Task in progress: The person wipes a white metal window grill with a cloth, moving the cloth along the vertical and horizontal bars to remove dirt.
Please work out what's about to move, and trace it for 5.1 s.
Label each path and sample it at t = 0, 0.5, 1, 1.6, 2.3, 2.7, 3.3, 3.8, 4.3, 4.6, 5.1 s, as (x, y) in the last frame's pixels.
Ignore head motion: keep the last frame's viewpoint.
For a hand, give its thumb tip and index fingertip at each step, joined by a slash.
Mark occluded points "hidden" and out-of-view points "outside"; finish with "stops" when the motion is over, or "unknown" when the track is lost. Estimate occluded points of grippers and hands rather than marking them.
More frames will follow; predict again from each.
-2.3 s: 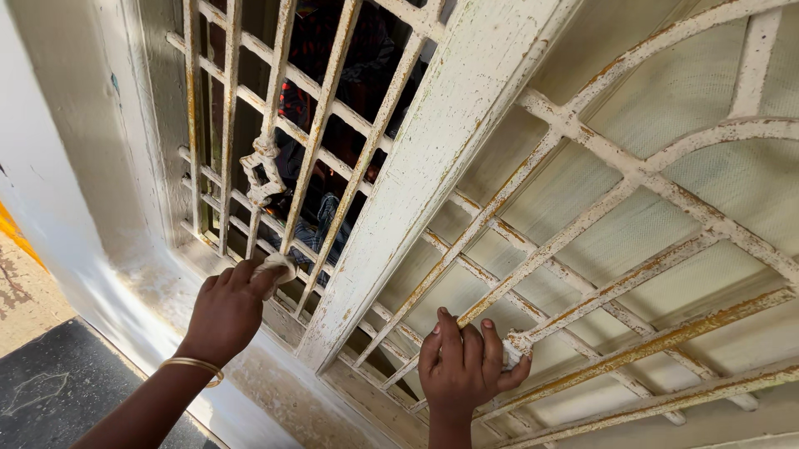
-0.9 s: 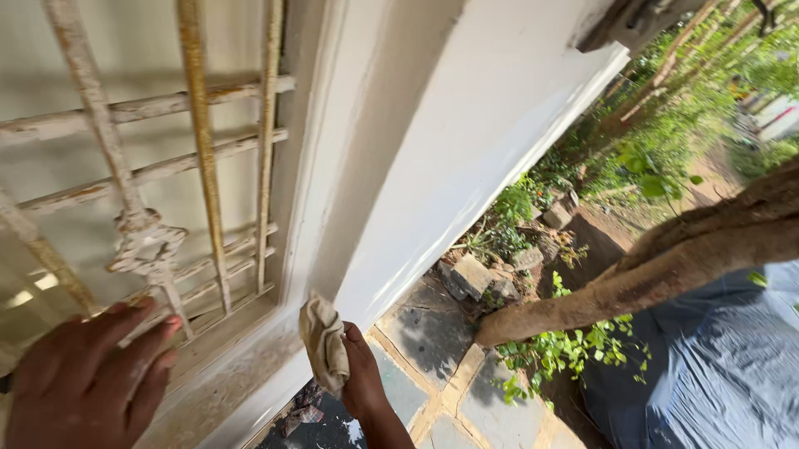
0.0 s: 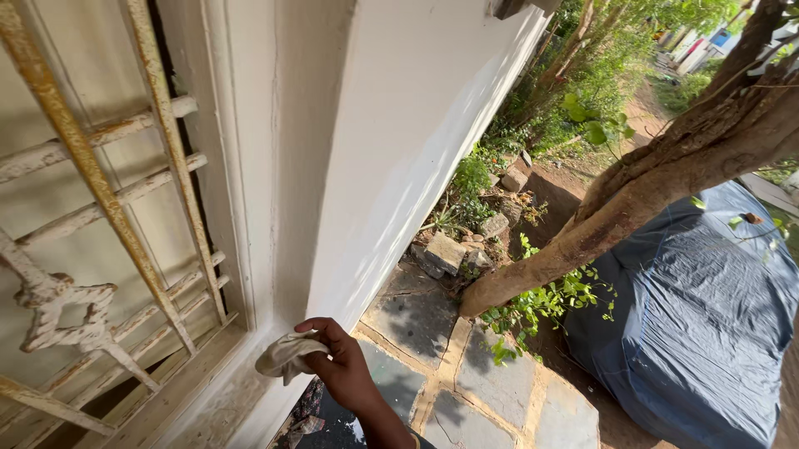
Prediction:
off-white cleaning cloth: (288, 355) (151, 306) (75, 284) (151, 330) (131, 244) (141, 282) (51, 313) outside outside outside outside
right hand: (306, 351)/(299, 330) (191, 330)/(176, 310) (48, 297)/(51, 271) (184, 331)/(182, 326) (126, 276)/(85, 257) (150, 306)/(113, 295) (73, 325)/(76, 294) outside outside outside outside

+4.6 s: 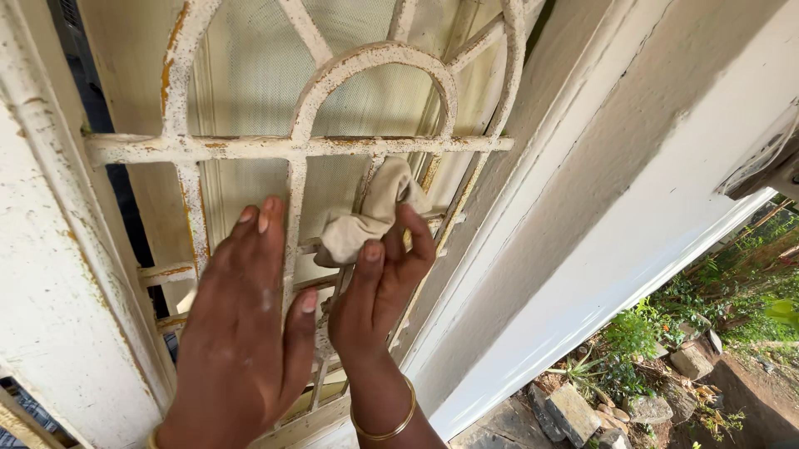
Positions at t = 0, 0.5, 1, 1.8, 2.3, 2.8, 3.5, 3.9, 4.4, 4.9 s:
off-white cleaning cloth: (375, 212) (366, 174) (370, 211) (331, 320) (315, 366) (319, 377) (326, 395) (323, 312) (313, 396) (421, 297)
left hand: (305, 285)/(264, 215) (276, 173)/(227, 54) (253, 177)/(230, 49) (264, 190)/(264, 128) (265, 201)/(265, 137) (271, 199)/(276, 136) (248, 203)/(255, 141) (257, 200)/(263, 141) (265, 194)/(273, 138) (251, 202)/(254, 153)
right hand: (370, 246)/(397, 208) (351, 165)/(369, 145) (387, 219)/(399, 182) (281, 335)/(295, 300) (285, 402)/(273, 379) (241, 358)/(244, 382) (340, 414)/(353, 384) (254, 363)/(278, 326) (309, 426)/(292, 403) (411, 316)/(432, 291)

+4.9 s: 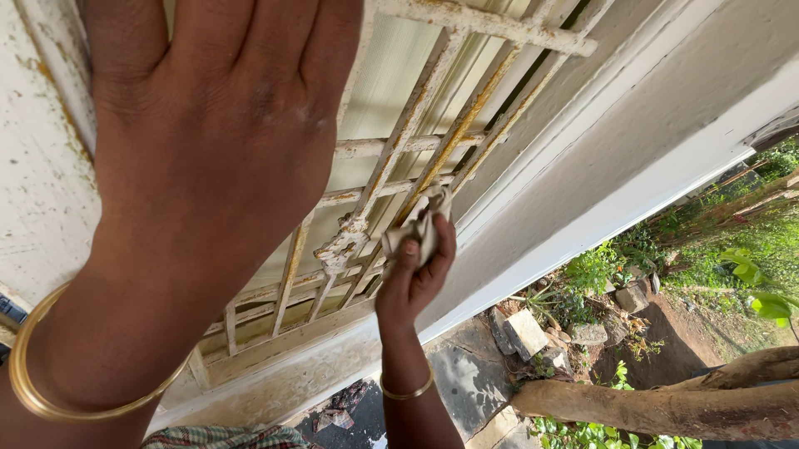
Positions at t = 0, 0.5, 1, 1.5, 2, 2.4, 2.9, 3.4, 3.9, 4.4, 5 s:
off-white cleaning cloth: (421, 227) (375, 272) (357, 333) (425, 231) (346, 314) (408, 323) (494, 269) (520, 326) (358, 297) outside (366, 322)
left hand: (245, 84)/(253, 12) (247, 87)/(256, 15) (225, 82)/outside (206, 93)/outside (183, 83)/outside (126, 76)/outside (86, 83)/outside (61, 73)/outside (63, 57)/outside (63, 32)/outside (90, 41)/outside
right hand: (408, 245)/(433, 222) (343, 290)/(369, 270) (367, 328)/(366, 310) (405, 259)/(415, 236) (356, 343)/(343, 313) (434, 321)/(428, 298) (430, 291)/(428, 276) (501, 340)/(507, 321) (353, 326)/(354, 310) (545, 373)/(588, 378) (393, 329)/(393, 308)

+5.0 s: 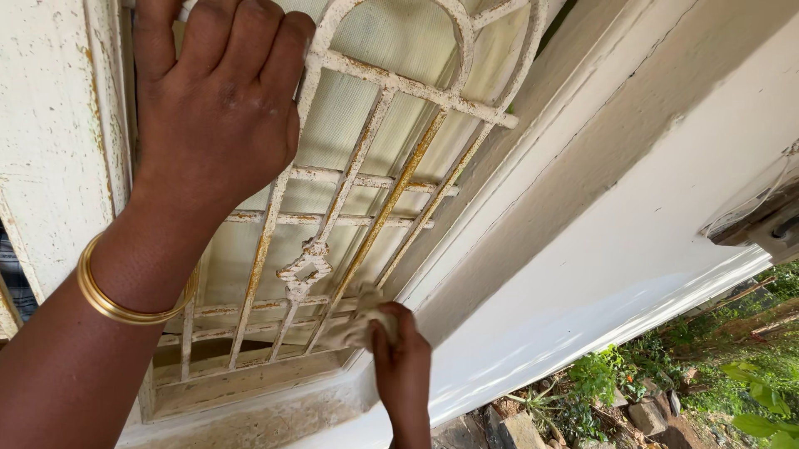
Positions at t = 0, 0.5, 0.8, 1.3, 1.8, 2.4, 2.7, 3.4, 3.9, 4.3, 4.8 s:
off-white cleaning cloth: (362, 324) (376, 277) (360, 338) (472, 287) (729, 352) (377, 276) (440, 151) outside outside outside (206, 84)
left hand: (255, 76)/(274, 47) (250, 71)/(272, 48) (246, 66)/(266, 46) (242, 64)/(266, 46) (234, 60)/(252, 45) (222, 58)/(238, 27) (222, 69)/(233, 25) (206, 69)/(216, 14) (209, 80)/(204, 15) (201, 94)/(190, 16) outside
right hand: (384, 332)/(385, 314) (381, 324)/(382, 314) (388, 344)/(375, 326) (419, 312)/(406, 301) (494, 309)/(495, 287) (414, 287)/(402, 269) (462, 175)/(468, 147) outside outside outside (208, 151)/(165, 87)

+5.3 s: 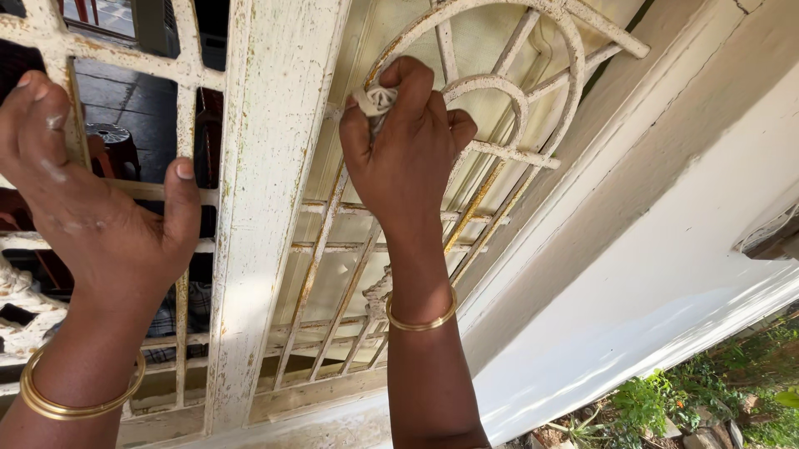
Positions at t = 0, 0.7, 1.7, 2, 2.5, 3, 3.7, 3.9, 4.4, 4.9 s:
off-white cleaning cloth: (376, 102) (344, 248) (382, 176) (400, 238) (360, 273) (349, 310) (456, 258) (448, 194) (444, 183) (441, 210)
left hand: (175, 173)/(57, 102) (124, 131)/(39, 74) (108, 154)/(52, 114) (109, 159)/(59, 117) (101, 160)/(62, 115) (103, 162)/(59, 118) (100, 165)/(58, 120) (101, 158)/(54, 117) (110, 164)/(62, 125) (118, 163)/(48, 125)
right hand: (365, 109)/(389, 71) (344, 280)/(341, 253) (398, 171)/(424, 144) (356, 279)/(361, 239) (345, 286)/(384, 261) (331, 346)/(320, 313) (461, 284)/(483, 255) (440, 201)/(460, 174) (441, 169)/(468, 157) (423, 236)/(439, 192)

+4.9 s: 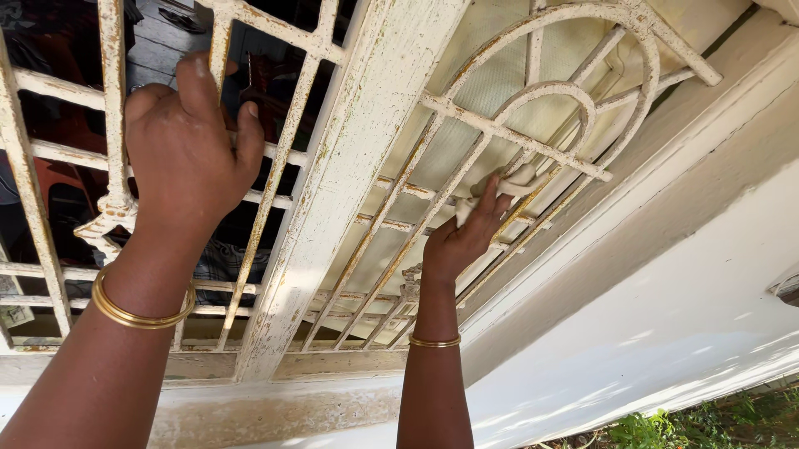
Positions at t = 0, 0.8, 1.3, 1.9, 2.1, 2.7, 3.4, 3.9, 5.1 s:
off-white cleaning cloth: (491, 197) (484, 291) (458, 276) (458, 269) (460, 279) stops
left hand: (241, 107)/(202, 66) (239, 101)/(188, 44) (192, 89)/(179, 64) (203, 125)/(198, 102) (270, 215)/(239, 169) (236, 261)/(237, 234) (271, 198)/(290, 219) (268, 231)/(289, 226) (256, 280)/(246, 235)
right hand: (468, 219)/(493, 179) (491, 304)/(507, 288) (432, 286)/(472, 261) (462, 266)/(469, 260) (465, 275)/(471, 267) (464, 281)/(471, 272) (460, 280)/(469, 272) stops

